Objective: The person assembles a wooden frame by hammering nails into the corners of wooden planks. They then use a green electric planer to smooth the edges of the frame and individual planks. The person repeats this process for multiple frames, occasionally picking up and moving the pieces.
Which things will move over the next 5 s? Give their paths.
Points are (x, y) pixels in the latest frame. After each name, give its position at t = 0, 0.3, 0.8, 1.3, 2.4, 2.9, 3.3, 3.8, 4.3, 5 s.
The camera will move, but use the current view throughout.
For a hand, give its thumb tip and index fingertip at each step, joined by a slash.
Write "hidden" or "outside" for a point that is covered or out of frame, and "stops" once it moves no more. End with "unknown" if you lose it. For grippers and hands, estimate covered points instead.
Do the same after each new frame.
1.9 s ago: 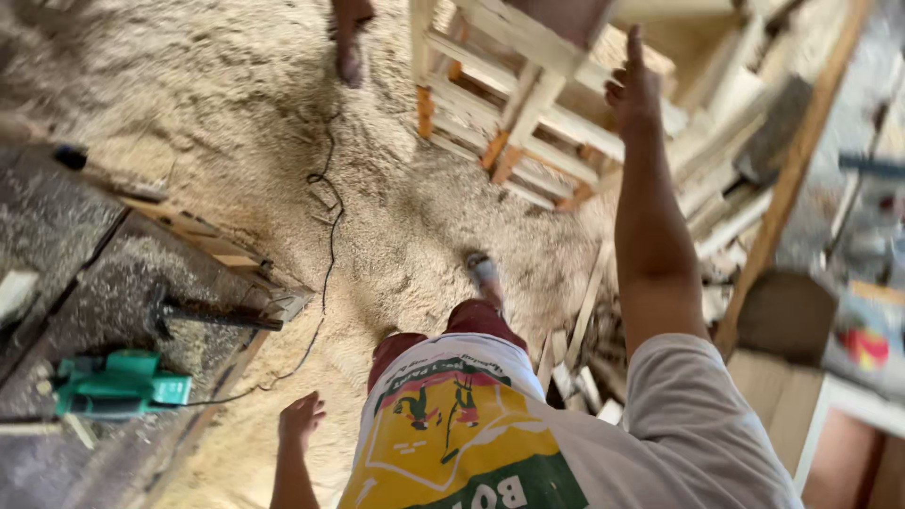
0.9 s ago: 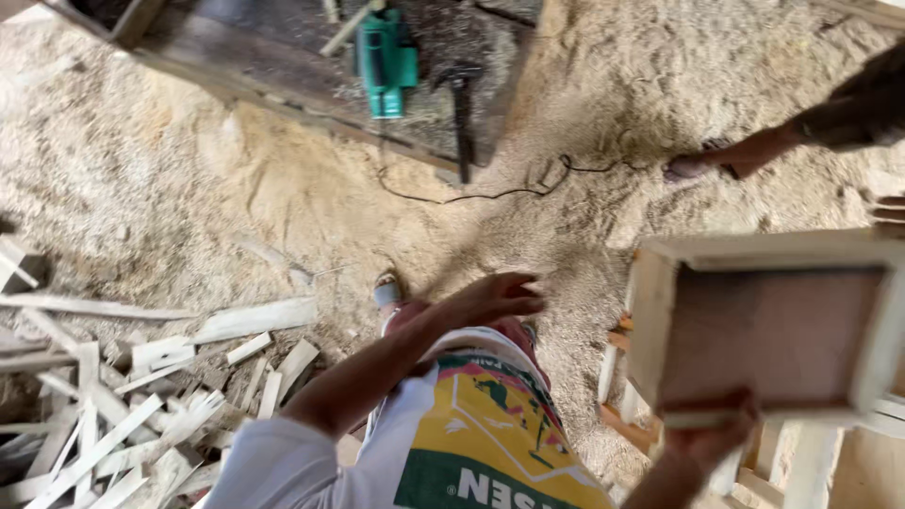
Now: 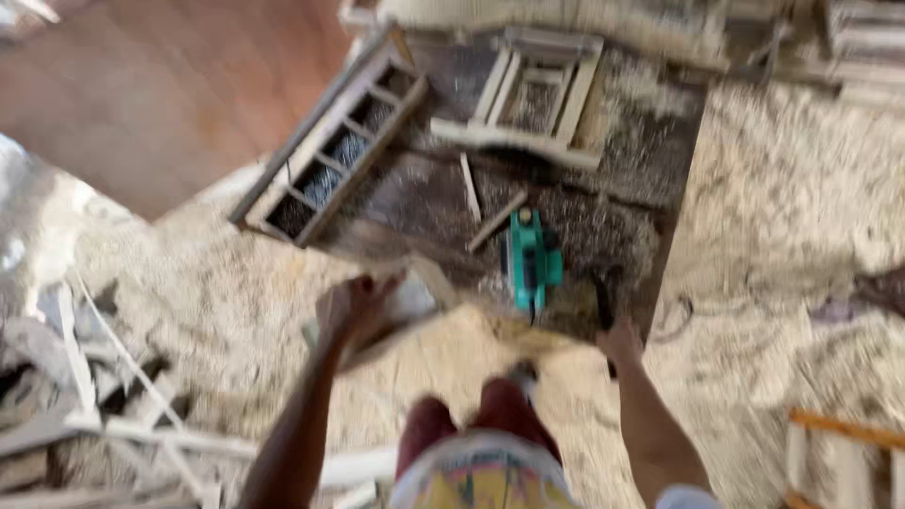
wooden drawer frame with plywood bottom: (389, 308) (390, 273) (421, 246) (438, 236) (455, 227) (434, 221) (438, 219) (437, 231) (392, 260) (414, 284)
black-handled claw hammer: (608, 314) (608, 366) (512, 353) (474, 296) (452, 263) (492, 271) (492, 270) (630, 379) (619, 402) (619, 402)
thin wooden strip: (498, 221) (498, 221) (498, 221) (498, 221) (498, 221) (498, 221) (498, 221) (498, 221) (513, 255) (453, 284)
left hand: (400, 277)/(377, 306) (423, 250)/(393, 255) (428, 271)/(424, 202) (432, 268)/(428, 205) (431, 250)/(426, 194) (453, 254)/(444, 186) (452, 254)/(450, 186) (430, 242)/(428, 174) (341, 297)/(357, 293) (408, 370)/(402, 363)
right hand: (598, 320)/(618, 323) (585, 361)/(588, 383) (472, 350)/(481, 353) (431, 308)/(446, 309) (422, 287)/(441, 293) (463, 280)/(480, 282) (470, 297)/(486, 307) (608, 387)/(616, 398) (494, 292)/(502, 305) (437, 340)/(441, 333)

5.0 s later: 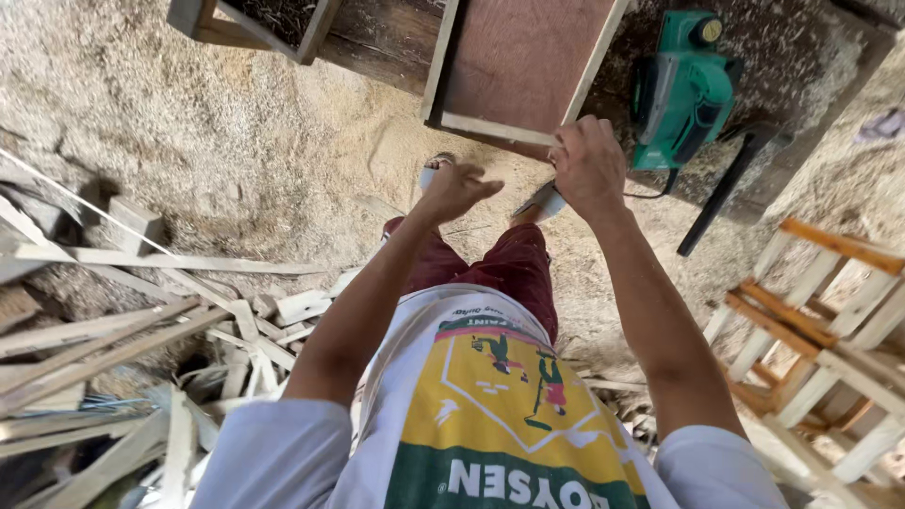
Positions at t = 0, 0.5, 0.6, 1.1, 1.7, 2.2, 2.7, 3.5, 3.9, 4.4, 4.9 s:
wooden drawer frame with plywood bottom: (520, 59) (532, 112) (529, 111) (522, 114) (525, 109) (534, 110) (545, 87) (535, 91) (545, 95) (546, 111) (539, 115)
black-handled claw hammer: (724, 184) (724, 184) (724, 184) (724, 184) (724, 184) (724, 184) (724, 184) (739, 190) (703, 241) (603, 223) (569, 209)
thin wooden strip: (595, 61) (596, 127) (593, 127) (582, 131) (586, 126) (593, 130) (610, 132) stops
left hand: (501, 182)/(482, 169) (463, 137)/(461, 123) (461, 136)/(457, 126) (456, 134)/(455, 129) (455, 131)/(453, 126) (478, 139)/(483, 117) (499, 129)/(517, 122) (486, 121)/(512, 111) (501, 126)/(525, 118) (516, 135)/(522, 135) (489, 99)/(486, 67)
right hand: (554, 145)/(561, 135) (546, 182)/(560, 167) (551, 182)/(568, 164) (556, 172)/(559, 163) (562, 162)/(564, 161) (573, 162)/(573, 159) (683, 229)/(680, 222) (700, 210)/(710, 207) (666, 248)/(649, 238) (587, 224)/(570, 232) (559, 208)/(544, 219)

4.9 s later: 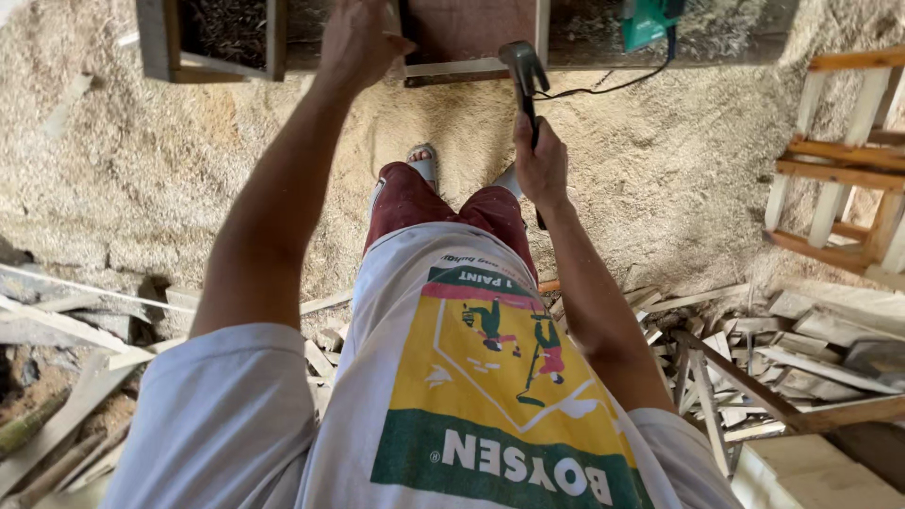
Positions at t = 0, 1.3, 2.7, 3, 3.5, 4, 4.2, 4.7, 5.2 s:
wooden drawer frame with plywood bottom: (467, 28) outside outside outside outside outside outside outside outside
black-handled claw hammer: (527, 110) (576, 188) (527, 78) (564, 82) outside outside outside outside outside
thin wooden strip: (543, 25) (580, 30) (546, 31) (565, 8) outside outside outside outside outside
left hand: (407, 37)/(389, 4) (488, 67)/(485, 30) outside (565, 4)/outside outside outside outside outside (482, 63)/(474, 28)
right hand: (520, 115)/(516, 136) (574, 178)/(550, 192) (522, 110)/(534, 109) (560, 116)/(556, 118) outside outside outside (618, 8)/(606, 19) outside

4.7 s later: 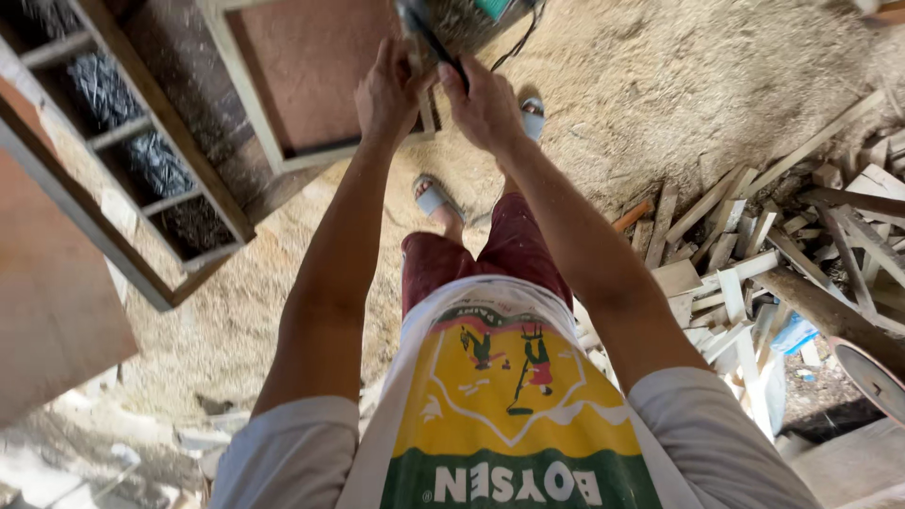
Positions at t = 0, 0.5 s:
black-handled claw hammer: (436, 45) outside
thin wooden strip: (419, 64) (398, 70)
left hand: (428, 70)/(406, 56) (384, 168)/(360, 152)
right hand: (448, 76)/(452, 80) outside

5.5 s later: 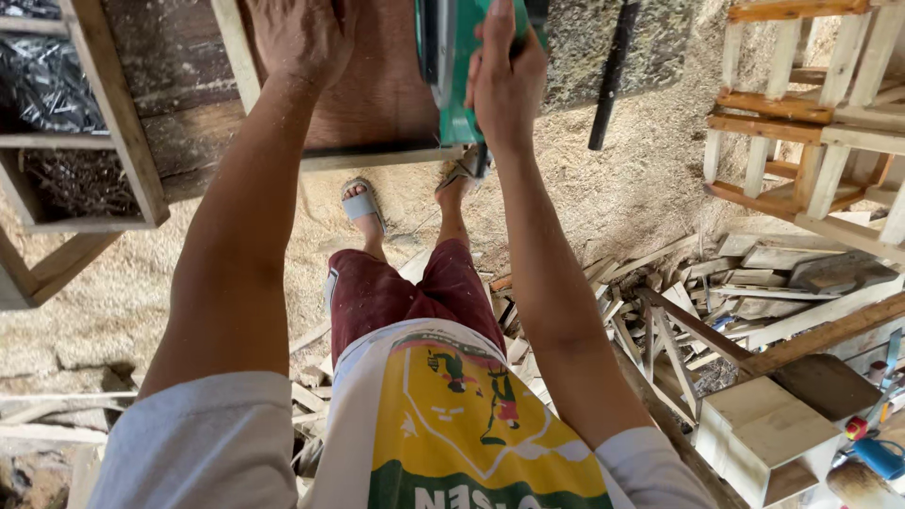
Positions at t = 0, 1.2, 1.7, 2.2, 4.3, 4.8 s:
wooden drawer frame with plywood bottom: (361, 64) (285, 91) (166, 77) (166, 77) (257, 24) outside
black-handled claw hammer: (612, 71) (612, 71) (560, 10) (624, 161) (478, 55) (526, 85)
green electric planer: (474, 57) (515, 60) (511, 18) stops
thin wooden strip: hidden (398, 107) (290, 111) (290, 111) (389, 57) outside
left hand: outside (380, 165)/(356, 126) (33, 172)/(43, 180) (15, 54)/(14, 59) outside outside
right hand: (499, 18)/(473, 45) (511, 63)/(507, 77) (549, 74)/(569, 66) (602, 171)/(585, 184) (465, 79)/(471, 84) (481, 132)/(476, 131)

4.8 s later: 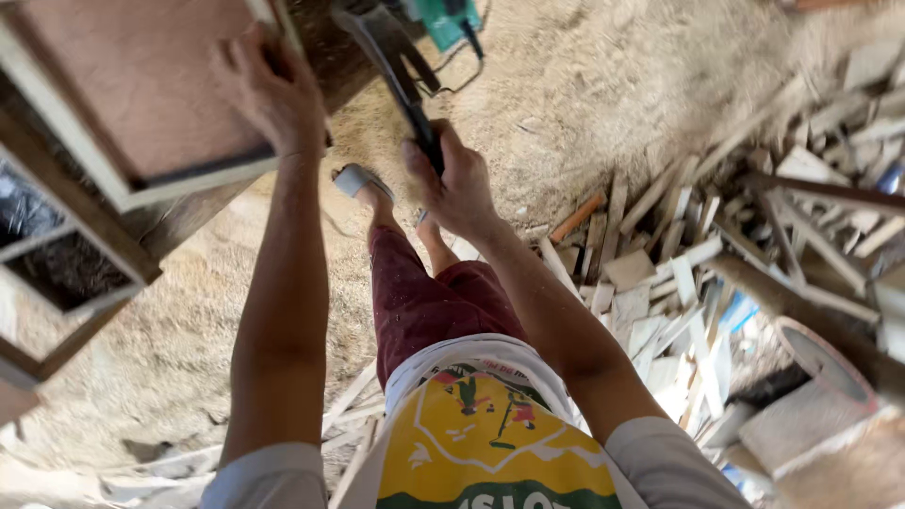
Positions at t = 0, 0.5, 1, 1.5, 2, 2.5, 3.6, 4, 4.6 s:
wooden drawer frame with plywood bottom: (149, 78) (212, 105) (225, 115) (215, 99) (240, 103) (240, 103) hidden hidden hidden
black-handled claw hammer: (403, 92) (406, 92) (353, 89) (344, 51) (364, 62) (390, 94) (478, 121) (448, 91) (428, 74)
thin wooden strip: (276, 35) (309, 63) (319, 74) (335, 78) (349, 81) (349, 81) hidden hidden hidden
left hand: (278, 43)/(254, 34) (312, 80)/(298, 77) (312, 80)/(291, 66) (294, 88)/(275, 67) (30, 219)/(31, 222) (31, 206)/(26, 208) unknown
right hand: (408, 146)/(409, 146) (405, 114)/(380, 137) (341, 106)/(359, 95) (340, 92)/(368, 72) (355, 100)/(376, 94) (372, 131)/(392, 142) (460, 163)/(464, 164) (438, 123)/(449, 122) (419, 97)/(433, 93)

